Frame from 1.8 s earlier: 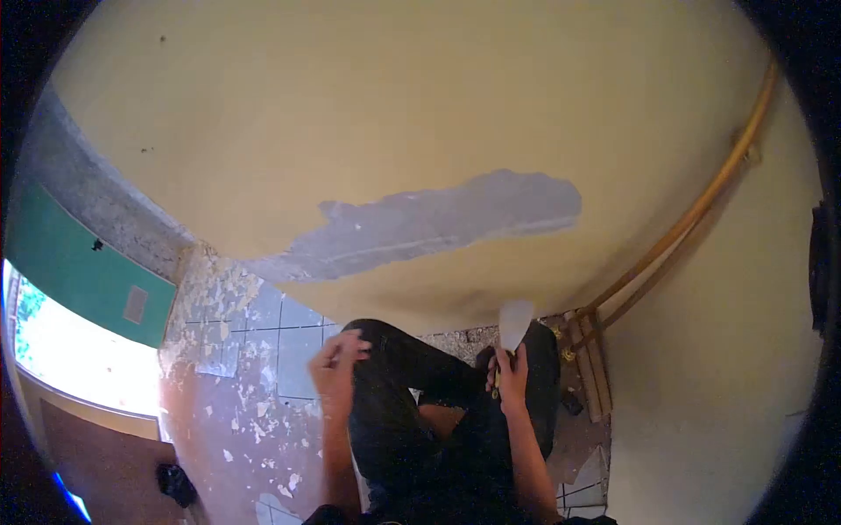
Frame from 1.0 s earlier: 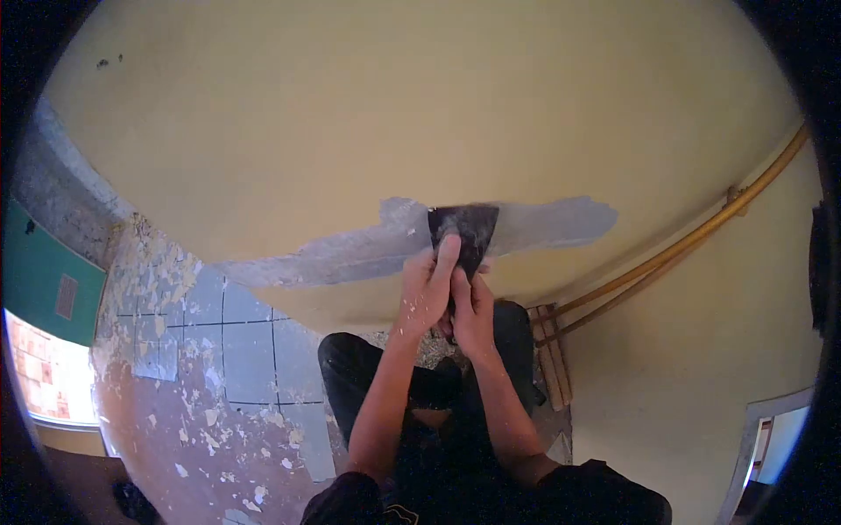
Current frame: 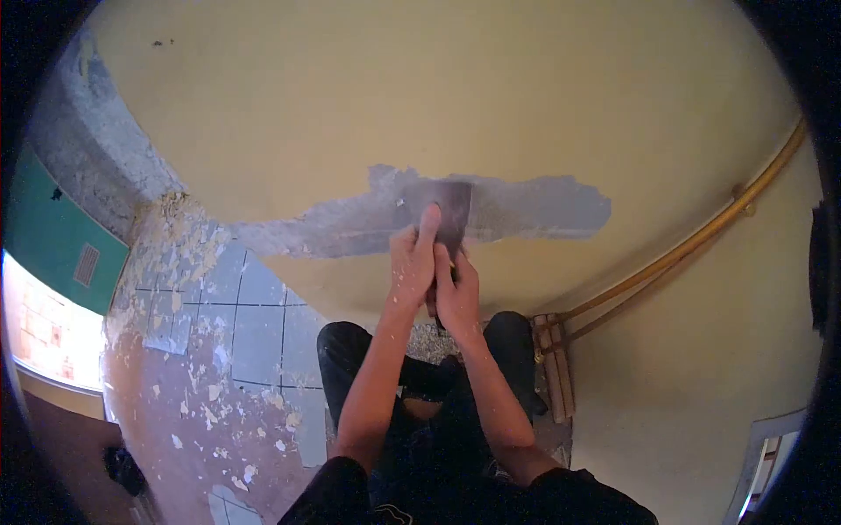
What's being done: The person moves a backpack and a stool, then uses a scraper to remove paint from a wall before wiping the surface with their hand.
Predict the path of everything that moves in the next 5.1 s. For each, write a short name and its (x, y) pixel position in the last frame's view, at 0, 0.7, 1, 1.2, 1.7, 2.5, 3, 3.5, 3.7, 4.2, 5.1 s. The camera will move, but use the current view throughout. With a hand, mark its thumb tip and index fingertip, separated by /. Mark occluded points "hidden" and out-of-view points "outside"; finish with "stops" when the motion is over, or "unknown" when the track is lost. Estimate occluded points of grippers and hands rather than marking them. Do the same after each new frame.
metal paint scraper with black and yellow handle: (444, 234) (439, 238) (436, 237) (436, 235) (439, 233) (437, 243) (432, 231) (430, 224) (429, 238) (425, 222) (433, 222)
left hand: (429, 210)/(439, 241) (436, 205)/(439, 236) (431, 201)/(433, 234) (431, 200)/(434, 234) (434, 198)/(440, 236) (431, 205)/(431, 241) (424, 199)/(429, 228) (423, 184)/(427, 224) (423, 200)/(423, 239) (417, 184)/(410, 229) (428, 180)/(425, 223)
right hand: (438, 253)/(431, 259) (434, 243)/(423, 254) (432, 238)/(425, 257) (433, 243)/(423, 263) (436, 237)/(426, 256) (433, 246)/(424, 269) (427, 237)/(419, 261) (428, 229)/(416, 250) (424, 242)/(412, 263) (423, 228)/(418, 261) (430, 226)/(423, 259)

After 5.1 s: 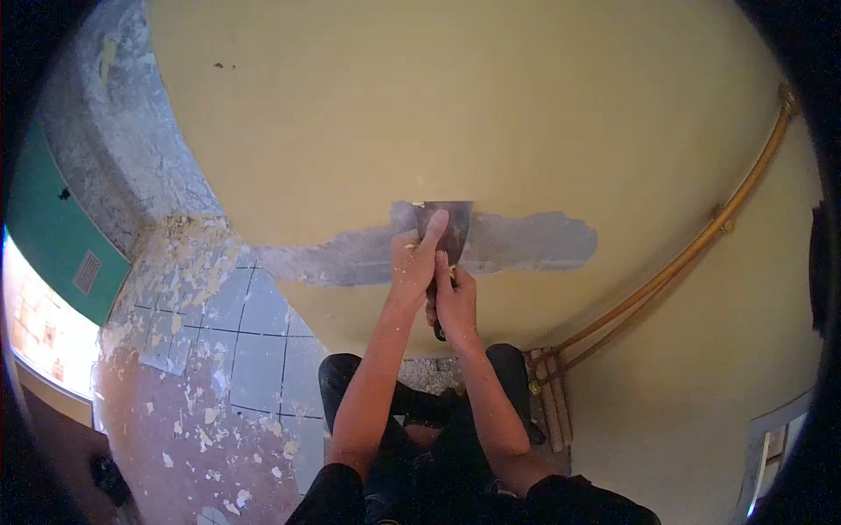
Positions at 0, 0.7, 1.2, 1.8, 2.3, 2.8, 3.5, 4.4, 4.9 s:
metal paint scraper with black and yellow handle: (444, 252) (437, 256) (428, 251) (414, 344) (487, 356) (465, 375) (479, 361) (474, 270) (475, 261)
left hand: (441, 215)/(437, 253) (429, 228)/(423, 263) (420, 216)/(412, 256) (259, 438)/(246, 431) (288, 418)/(279, 410) (291, 343)/(289, 338) (343, 358)/(338, 350) (477, 238)/(489, 248) (476, 232)/(490, 243)
right hand: (441, 256)/(434, 285) (431, 264)/(422, 290) (424, 255)/(419, 283) (414, 362)/(425, 345) (485, 376)/(491, 370) (464, 396)/(470, 388) (477, 378)/(475, 379) (471, 289)/(457, 286) (472, 285)/(458, 294)

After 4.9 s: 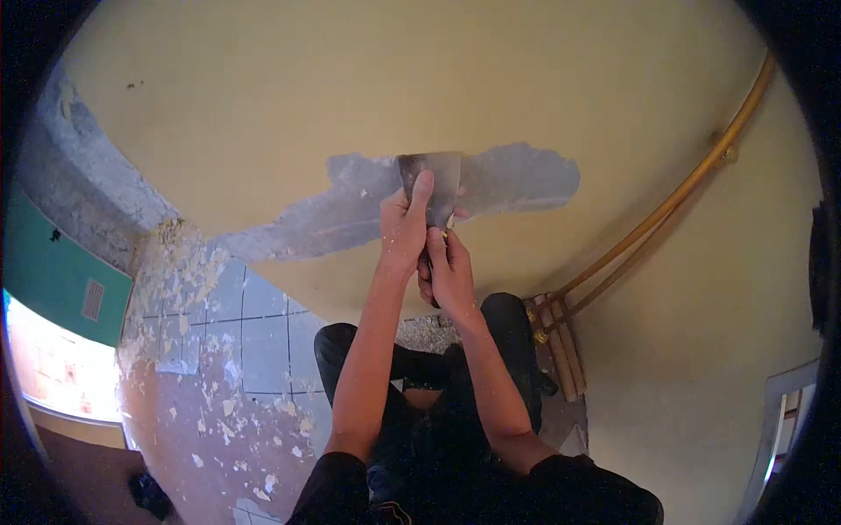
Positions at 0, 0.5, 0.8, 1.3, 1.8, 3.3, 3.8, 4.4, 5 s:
metal paint scraper with black and yellow handle: (432, 210) (418, 205) (404, 209) (403, 224) (395, 203) (491, 292) (516, 272) (494, 261) (515, 266)
left hand: (424, 177)/(447, 187) (410, 177)/(428, 186) (396, 175)/(414, 184) (389, 190)/(401, 202) (387, 158)/(407, 176) (420, 323)/(422, 316) (404, 321)/(409, 315) (398, 324)/(403, 317) (391, 322)/(397, 318)
right hand: (434, 236)/(422, 248) (422, 229)/(416, 244) (407, 230)/(400, 245) (405, 242)/(400, 241) (397, 223)/(390, 227) (487, 313)/(486, 310) (498, 287)/(506, 278) (484, 280)/(494, 279) (501, 283)/(503, 283)

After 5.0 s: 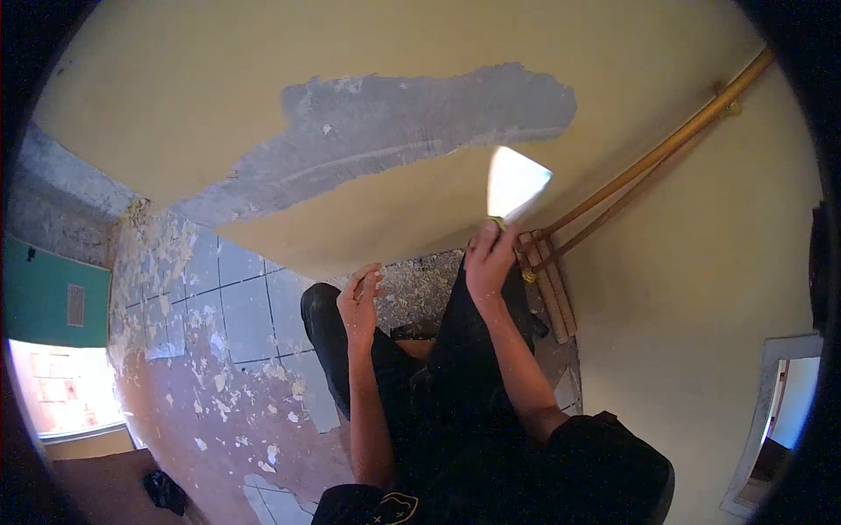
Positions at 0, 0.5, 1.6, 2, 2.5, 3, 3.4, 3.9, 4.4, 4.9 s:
metal paint scraper with black and yellow handle: (506, 203) (478, 199) (484, 197) (478, 198) (481, 198) (448, 184) (432, 129) (440, 137) (431, 151) (427, 137)
left hand: (371, 273)/(377, 267) (363, 276)/(368, 268) (362, 273)/(368, 267) (361, 274)/(365, 267) (356, 275)/(363, 269) (382, 241)/(390, 233) outside outside outside outside
right hand: (491, 222)/(493, 223) (468, 221)/(473, 221) (471, 218)/(478, 216) (467, 220)/(477, 216) (469, 220)/(480, 213) (445, 208)/(442, 210) (431, 156)/(420, 166) (438, 165)/(431, 178) (428, 171)/(422, 181) (424, 164)/(417, 174)

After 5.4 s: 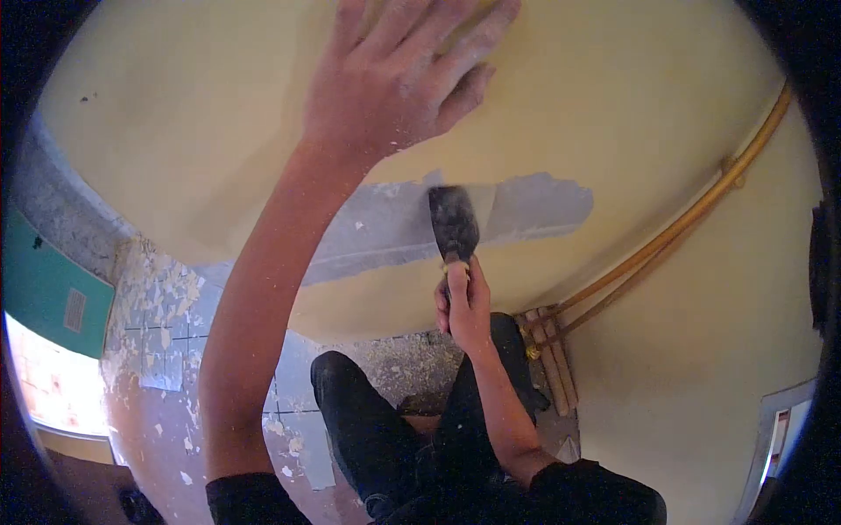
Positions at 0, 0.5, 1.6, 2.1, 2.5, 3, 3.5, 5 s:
metal paint scraper with black and yellow handle: (459, 240) (452, 229) (472, 251) (477, 229) (478, 233) (475, 237) (480, 246) (474, 227)
left hand: (484, 59)/(502, 1) (477, 59)/(500, 2) (480, 58)/(500, 3) (478, 62)/(503, 12) (470, 57)/(499, 8) (476, 62)/(504, 9) (471, 58)/(500, 5) (469, 70)/(498, 17)
right hand: (453, 265)/(446, 269) (447, 260)/(440, 263) (466, 274)/(457, 281) (470, 259)/(462, 264) (469, 262)/(463, 268) (468, 259)/(460, 265) (473, 267)/(464, 274) (472, 249)/(460, 260)

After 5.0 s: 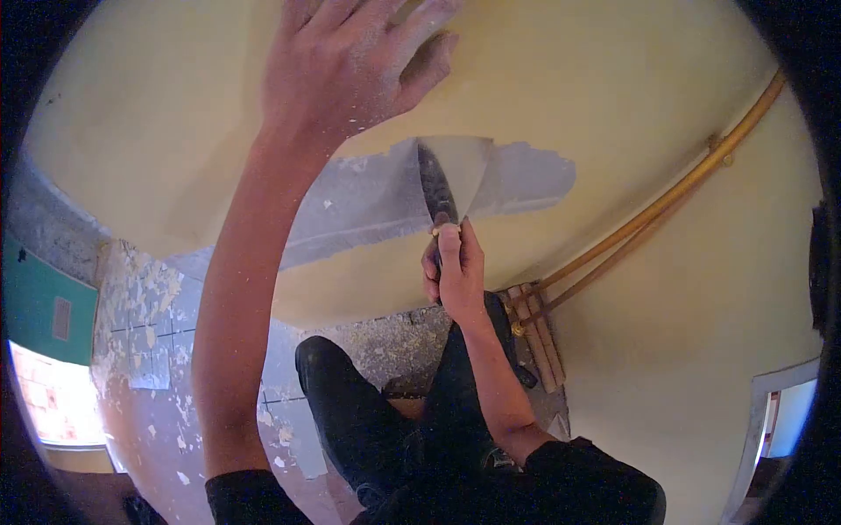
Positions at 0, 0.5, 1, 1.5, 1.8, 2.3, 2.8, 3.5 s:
metal paint scraper with black and yellow handle: (449, 201) (459, 226) (470, 222) (459, 198) (461, 207) (459, 230) (461, 218) (470, 229)
right hand: (447, 224)/(436, 236) (455, 247)/(444, 258) (459, 242)/(455, 245) (453, 225)/(447, 236) (452, 229)/(446, 237) (455, 252)/(443, 261) (457, 243)/(444, 254) (466, 250)/(455, 262)

